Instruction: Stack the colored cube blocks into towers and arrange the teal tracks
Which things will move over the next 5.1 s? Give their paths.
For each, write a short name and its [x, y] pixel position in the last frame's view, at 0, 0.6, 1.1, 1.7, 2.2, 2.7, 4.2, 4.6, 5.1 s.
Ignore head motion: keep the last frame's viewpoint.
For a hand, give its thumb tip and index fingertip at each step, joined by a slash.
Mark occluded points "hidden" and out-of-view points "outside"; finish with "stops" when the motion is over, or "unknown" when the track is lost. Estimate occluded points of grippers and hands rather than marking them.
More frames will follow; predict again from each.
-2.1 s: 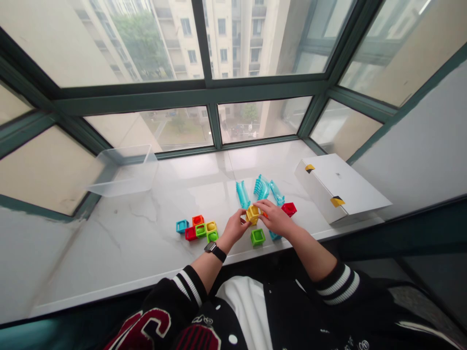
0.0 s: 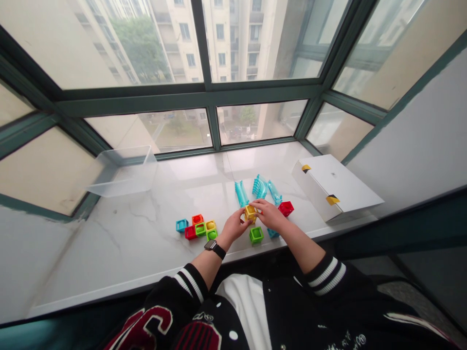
green cube block: [212, 235] [212, 235] [212, 235] [212, 235] [212, 235] [212, 235] [220, 242] [224, 244] [233, 221]
green cube block: [200, 229] [200, 229] [200, 229] [200, 229] [200, 229] [200, 229] [210, 232] stops
left hand: [251, 221]/[250, 209] [249, 221]/[248, 209] [206, 227]/[204, 220] [191, 239]/[190, 233] [195, 238]/[193, 232] [205, 233]/[204, 225] [213, 244]/[219, 232] [213, 244]/[219, 231] [228, 241]/[222, 221]
right hand: [256, 213]/[247, 205] [256, 213]/[247, 205] [255, 212]/[247, 203] [256, 212]/[248, 203] [256, 212]/[247, 203] [257, 211]/[252, 198] [226, 247]/[223, 242] [229, 243]/[227, 242] [241, 226]/[243, 226]

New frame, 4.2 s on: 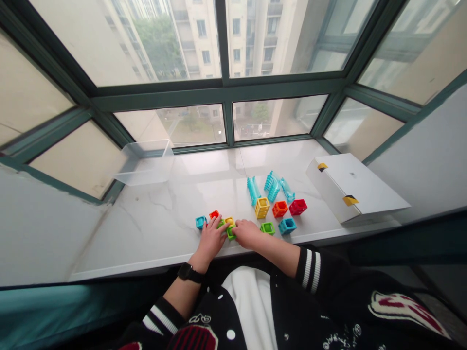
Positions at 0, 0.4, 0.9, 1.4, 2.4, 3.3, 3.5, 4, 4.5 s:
green cube block: [231, 233] [234, 236] [245, 214] [252, 217] [266, 224] stops
left hand: [223, 235]/[230, 224] [224, 235]/[229, 224] [240, 232]/[234, 213] [251, 227]/[244, 213] [263, 235]/[260, 218] [267, 237]/[265, 224] stops
right hand: [236, 239]/[234, 234] [239, 235]/[238, 234] [253, 218]/[254, 219] [259, 222]/[259, 211] [272, 231]/[265, 214] [278, 228]/[272, 216] [276, 229]/[269, 216] stops

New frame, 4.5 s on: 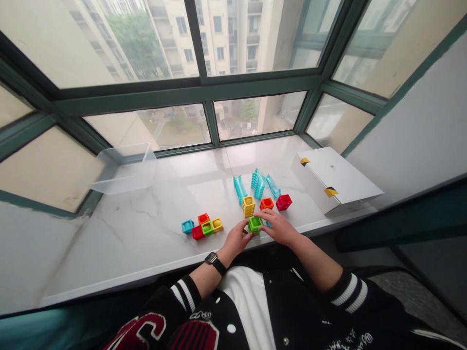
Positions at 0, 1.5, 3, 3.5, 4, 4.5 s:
left hand: [255, 234]/[253, 222] [256, 233]/[254, 221] [211, 233]/[212, 221] [219, 229]/[220, 221] [220, 226]/[219, 220] [210, 221]/[210, 216]
right hand: [260, 227]/[252, 217] [261, 227]/[253, 216] [259, 224]/[254, 210] [260, 216]/[253, 211] stops

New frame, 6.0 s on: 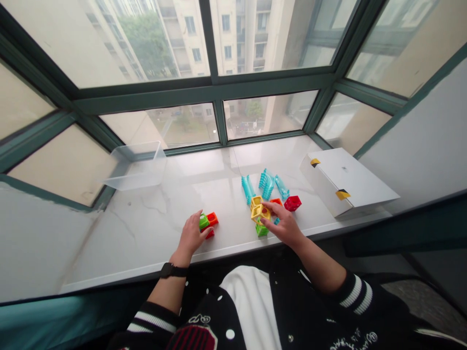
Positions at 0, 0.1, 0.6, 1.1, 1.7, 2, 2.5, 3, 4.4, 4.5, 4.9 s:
yellow cube block: [260, 214] [260, 213] [257, 213] [252, 223] [263, 201] [278, 194] [269, 196] [259, 200] stops
left hand: [209, 226]/[203, 211] [209, 228]/[204, 213] [227, 225]/[221, 207] [256, 228]/[257, 214] [256, 216]/[248, 196] [256, 210]/[252, 195] [256, 210]/[255, 200] [256, 210]/[256, 200] [253, 212]/[250, 196] [244, 211]/[241, 198] [202, 229]/[194, 219]
right hand: [261, 219]/[260, 204] [262, 217]/[261, 202] [262, 218]/[259, 204] [257, 220]/[251, 215] [269, 207]/[269, 194] [282, 201]/[284, 189] [272, 201]/[271, 189] [265, 203]/[260, 191] stops

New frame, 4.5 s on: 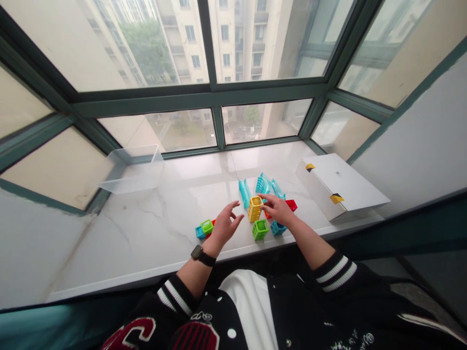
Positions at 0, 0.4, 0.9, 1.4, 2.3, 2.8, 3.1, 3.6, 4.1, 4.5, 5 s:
green cube block: [207, 227] [207, 227] [207, 227] [209, 226] [210, 227] [211, 226] [210, 226] [205, 224] [202, 223] [202, 221] [222, 217]
left hand: [241, 215]/[238, 202] [198, 233]/[191, 223] [203, 237]/[203, 225] [200, 237]/[206, 228] [199, 237]/[202, 225] [211, 231]/[208, 222] [210, 229]/[206, 220] [202, 222]/[202, 220] [195, 220]/[200, 219] [193, 219]/[200, 218] [213, 217]/[210, 206]
right hand: [262, 207]/[257, 195] [262, 207]/[257, 195] [263, 206]/[260, 193] [279, 204]/[278, 193] [284, 207]/[284, 197] [284, 209]/[283, 199] [282, 210]/[281, 200] [283, 209]/[282, 200] [284, 210]/[282, 201] [284, 210]/[282, 201] [278, 212]/[276, 200]

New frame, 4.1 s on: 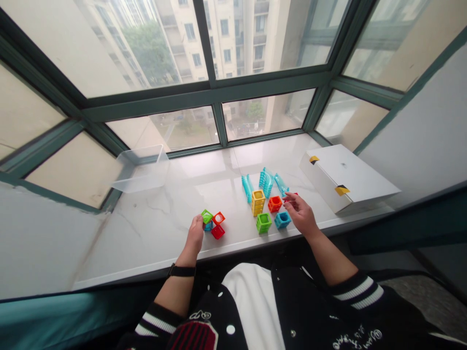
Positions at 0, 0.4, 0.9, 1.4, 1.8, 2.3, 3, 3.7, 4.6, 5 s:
green cube block: [207, 217] [206, 216] [223, 210] [250, 215] [253, 212] [264, 213] [268, 214] [265, 218] stops
left hand: [200, 215]/[205, 214] [198, 214]/[204, 213] [216, 211]/[213, 201] [243, 216]/[242, 211] [253, 224]/[249, 206] [260, 227]/[254, 208] [262, 228]/[261, 215] [262, 228]/[261, 215] [259, 227]/[256, 214] [223, 221]/[218, 210]
right hand: [286, 203]/[285, 194] [286, 203]/[285, 194] [279, 204]/[277, 192] [255, 219]/[251, 206] [256, 216]/[252, 202] [268, 221]/[265, 204] [273, 221]/[269, 206] [270, 224]/[265, 209] [270, 223]/[265, 209] [272, 226]/[271, 200]

